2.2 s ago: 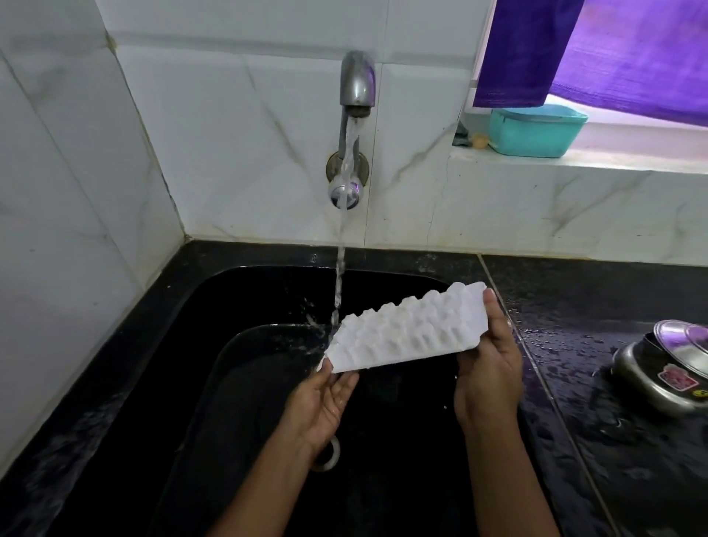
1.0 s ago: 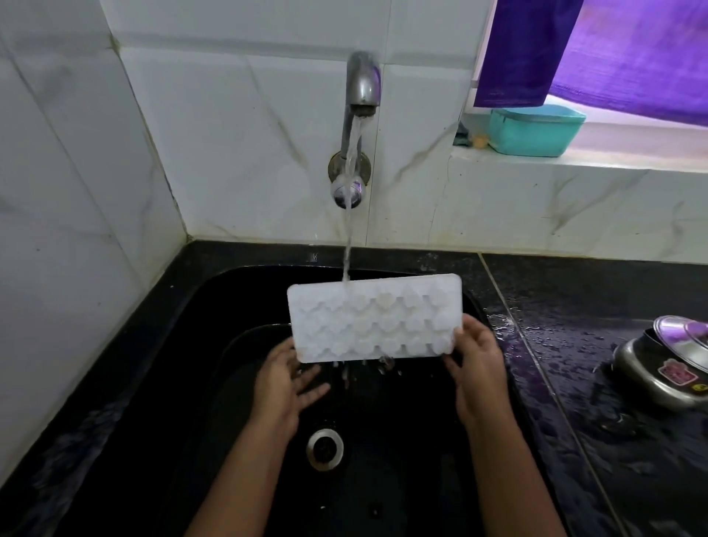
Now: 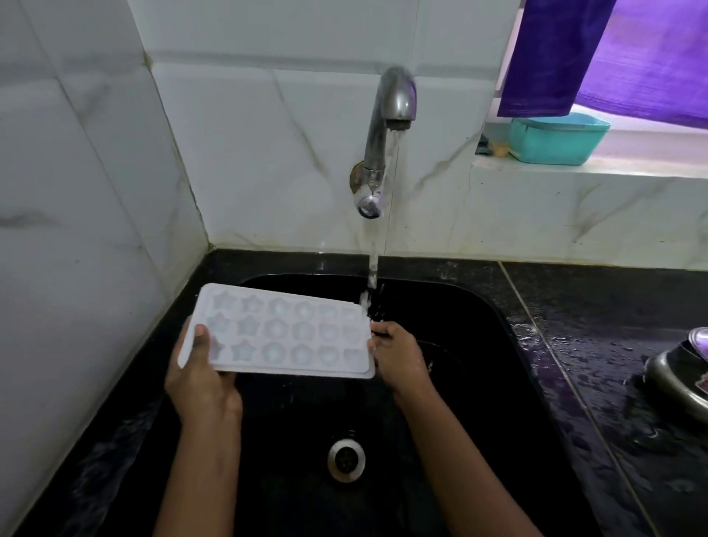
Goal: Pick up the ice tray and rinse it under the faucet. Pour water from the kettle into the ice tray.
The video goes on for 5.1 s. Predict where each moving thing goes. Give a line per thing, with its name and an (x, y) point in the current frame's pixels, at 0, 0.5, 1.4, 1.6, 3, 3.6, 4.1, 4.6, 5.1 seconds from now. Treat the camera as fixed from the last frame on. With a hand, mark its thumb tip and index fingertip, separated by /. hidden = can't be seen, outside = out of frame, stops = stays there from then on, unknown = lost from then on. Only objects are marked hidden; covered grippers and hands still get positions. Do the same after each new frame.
white plastic ice tray: (280, 331) (349, 343) (364, 343) (365, 334) (368, 400) (377, 303) (398, 373) outside outside
left hand: (206, 328)/(199, 318) (272, 346)/(270, 337) (288, 345)/(287, 328) (269, 333)/(296, 320) (323, 369)/(297, 356) (270, 280)/(279, 276) (337, 321)/(300, 326) outside/(691, 477) outside/(707, 487)
right hand: (369, 341)/(365, 332) (376, 174)/(381, 195) (436, 351)/(432, 335) (432, 343)/(436, 315) (421, 381)/(438, 377) (486, 290)/(502, 268) (487, 344)/(516, 346) outside outside

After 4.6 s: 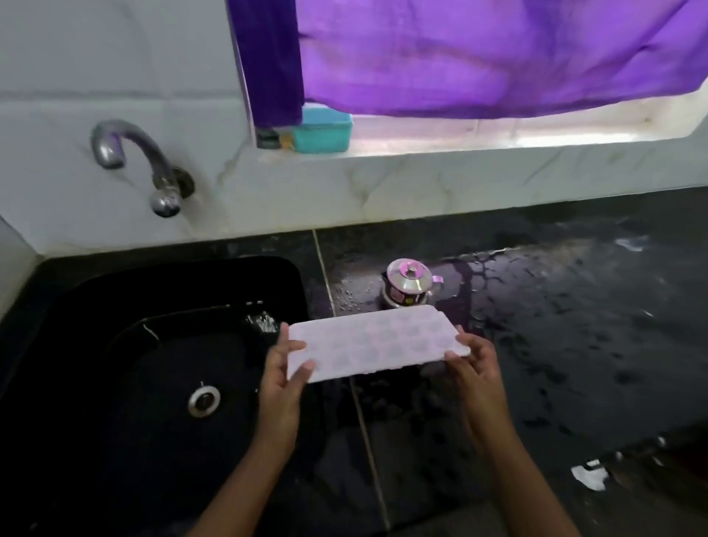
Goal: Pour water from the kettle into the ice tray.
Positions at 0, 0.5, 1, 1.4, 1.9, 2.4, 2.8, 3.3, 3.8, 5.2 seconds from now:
white plastic ice tray: (374, 343) (423, 366) (429, 361) stops
small steel kettle with pink handle: (407, 283) (407, 283) (407, 283) (404, 286) (428, 292) (429, 322) (425, 322) (422, 323) (418, 323) (430, 317)
left hand: (318, 362)/(309, 347) (423, 400)/(359, 351) (423, 395)/(352, 352) (426, 398)/(353, 351) (422, 397)/(353, 349) (420, 396)/(354, 351) (420, 395)/(353, 350) (420, 398)/(356, 359) (419, 398)/(355, 354) (418, 397)/(355, 352)
right hand: (444, 353)/(453, 339) (476, 360)/(476, 326) (421, 269)/(435, 288) (423, 270)/(440, 277) (448, 266)/(467, 277) (443, 292)/(464, 301) (435, 292)/(456, 299) (428, 292)/(450, 299) (422, 292)/(443, 300) (440, 287)/(459, 294)

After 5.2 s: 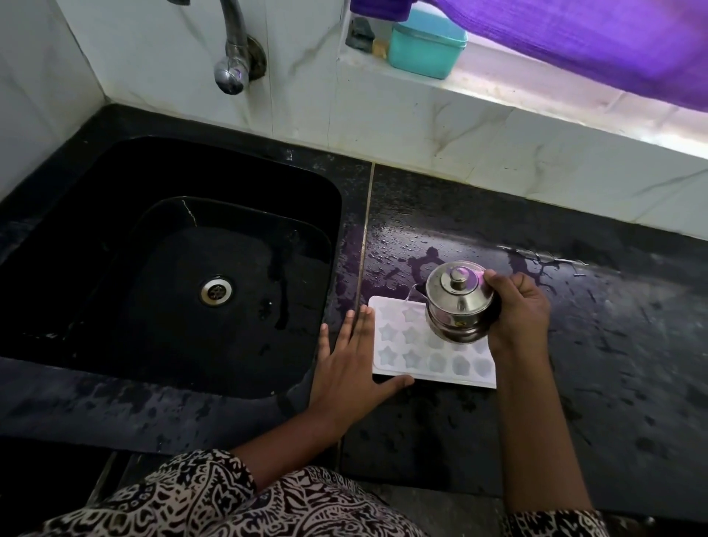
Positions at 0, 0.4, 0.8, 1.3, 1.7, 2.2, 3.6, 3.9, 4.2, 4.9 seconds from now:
small steel kettle with pink handle: (460, 300) (478, 308) (477, 310) (480, 311) (478, 310) (479, 310) (502, 307) (503, 305) (505, 304) (509, 300)
right hand: (486, 272)/(504, 289) (507, 282)/(523, 298) (504, 283)/(522, 301) (505, 283)/(524, 300) (504, 282)/(520, 298) (505, 282)/(522, 297) (518, 274)/(547, 290) (519, 271)/(549, 288) (520, 268)/(549, 286) (525, 264)/(550, 279)

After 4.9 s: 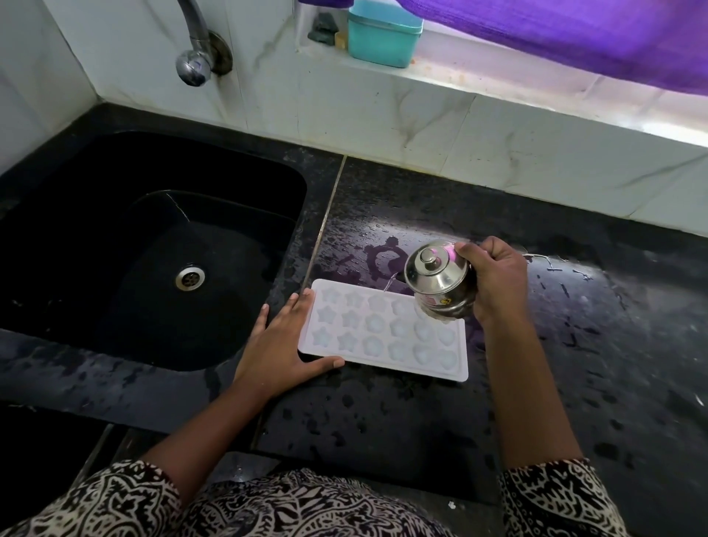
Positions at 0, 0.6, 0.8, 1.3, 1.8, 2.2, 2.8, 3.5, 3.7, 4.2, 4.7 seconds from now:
small steel kettle with pink handle: (440, 280) (446, 282) (442, 285) (447, 282) (463, 294) (468, 299) (470, 298) (473, 295) (475, 292) (493, 305) (493, 308)
right hand: (458, 243)/(478, 257) (467, 248)/(484, 261) (461, 249)/(480, 264) (469, 247)/(485, 259) (485, 261)/(503, 274) (487, 265)/(506, 278) (490, 262)/(504, 275) (497, 258)/(514, 274) (498, 257)/(517, 272) (521, 273)/(537, 289) (520, 275)/(540, 293)

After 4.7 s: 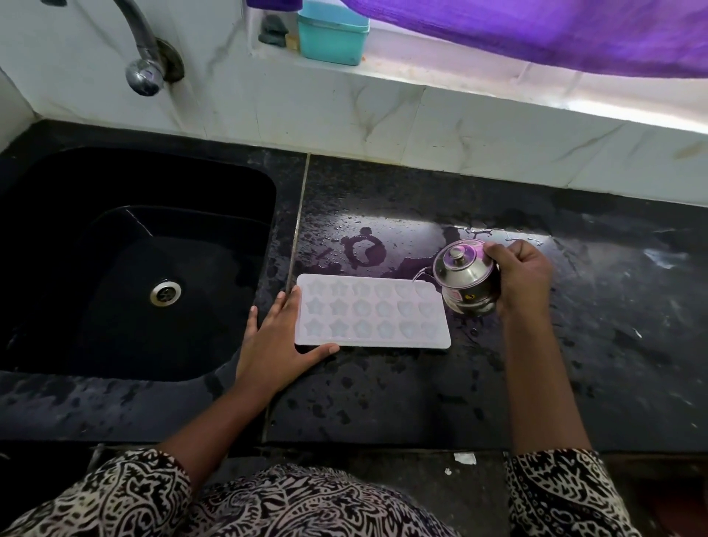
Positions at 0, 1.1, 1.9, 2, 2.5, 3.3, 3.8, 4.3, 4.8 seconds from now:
small steel kettle with pink handle: (466, 277) (469, 271) (464, 278) (462, 279) (471, 278) (480, 282) (482, 280) (489, 279) (494, 277)
right hand: (485, 245)/(504, 258) (491, 237)/(506, 250) (484, 247)/(501, 259) (482, 248)/(499, 260) (498, 249)/(516, 263) (502, 250)/(521, 266) (504, 248)/(524, 263) (511, 247)/(530, 262) (516, 244)/(535, 258)

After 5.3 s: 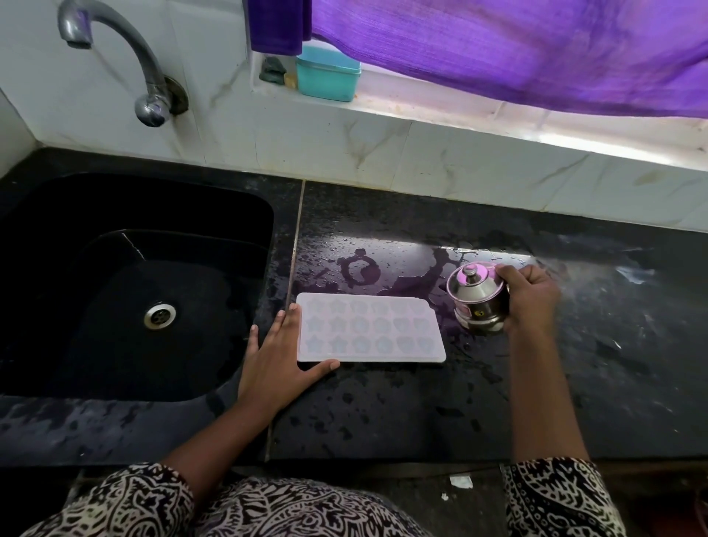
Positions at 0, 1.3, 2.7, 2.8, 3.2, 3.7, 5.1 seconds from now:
small steel kettle with pink handle: (478, 297) (386, 295) (367, 289) (368, 288) (374, 284) (388, 297) (392, 293)
right hand: (497, 266)/(513, 278) (399, 262)/(419, 273) (378, 254)/(393, 264) (378, 252)/(393, 263) (389, 248)/(408, 260) (401, 263)/(420, 273) (405, 260)/(421, 271)

